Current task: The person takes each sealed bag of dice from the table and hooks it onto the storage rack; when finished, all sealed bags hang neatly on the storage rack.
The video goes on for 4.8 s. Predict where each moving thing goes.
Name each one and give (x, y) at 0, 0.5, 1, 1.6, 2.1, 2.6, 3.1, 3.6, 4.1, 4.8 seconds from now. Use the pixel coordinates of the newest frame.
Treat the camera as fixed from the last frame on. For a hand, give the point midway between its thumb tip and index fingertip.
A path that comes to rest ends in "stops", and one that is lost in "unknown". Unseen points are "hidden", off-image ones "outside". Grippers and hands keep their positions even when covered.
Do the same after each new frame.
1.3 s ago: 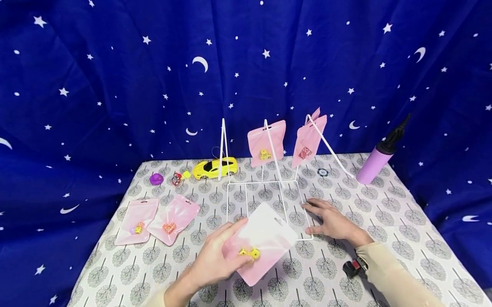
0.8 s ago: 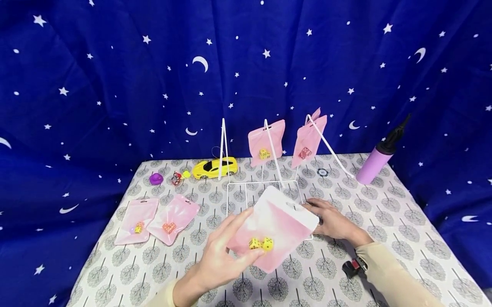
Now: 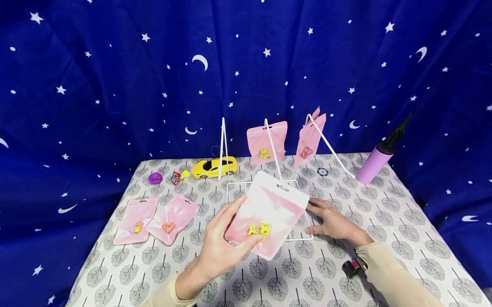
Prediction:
pink sealed bag with yellow dice: (268, 215) (269, 212) (272, 189) (267, 154) (266, 150) stops
left hand: (260, 216) (263, 213) (268, 194) (267, 161) (267, 154) (263, 163) (236, 182) (196, 199) (174, 208) (175, 213)

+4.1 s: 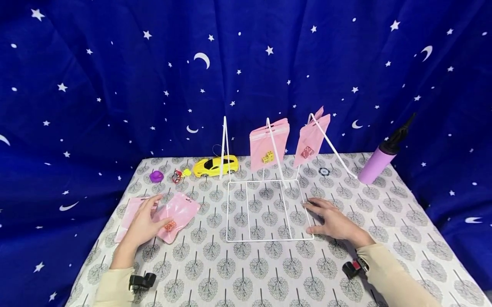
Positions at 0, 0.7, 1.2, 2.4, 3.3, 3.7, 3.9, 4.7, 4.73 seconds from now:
pink sealed bag with orange dice: (175, 217) (176, 217) (176, 217) (182, 216) (204, 221) (209, 213) (210, 209) stops
left hand: (174, 207) (176, 212) (175, 213) (183, 211) (200, 220) (201, 211) (203, 209) stops

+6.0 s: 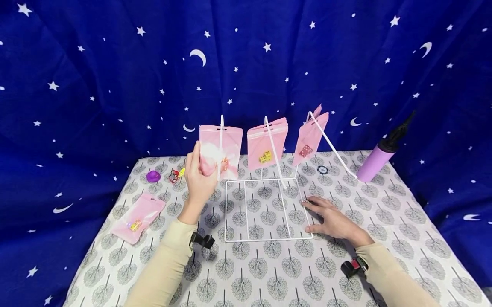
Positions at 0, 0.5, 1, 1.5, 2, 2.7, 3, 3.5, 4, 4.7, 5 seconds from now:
pink sealed bag with orange dice: (220, 153) (220, 144) (221, 139) stops
pink sealed bag with mixed-color dice: (138, 218) (138, 218) (138, 218) (138, 218) (138, 218) (141, 217) (140, 218) (138, 218) (143, 213) (183, 223) (196, 230)
left hand: (219, 153) (221, 145) (216, 153) (183, 179) (146, 199) (141, 215) (139, 215) (135, 218) (142, 212) (181, 218) (195, 225)

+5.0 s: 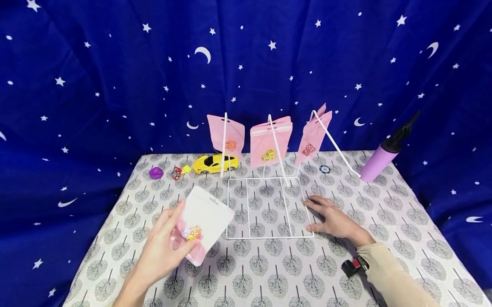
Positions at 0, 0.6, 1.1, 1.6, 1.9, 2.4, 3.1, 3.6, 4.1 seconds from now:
pink sealed bag with mixed-color dice: (202, 225) (214, 219) (215, 209) (216, 207) (215, 207) (216, 203) (225, 155) (226, 148) hidden
left hand: (198, 222) (209, 215) (211, 208) (212, 207) (212, 207) (216, 200) (225, 155) (227, 146) unknown

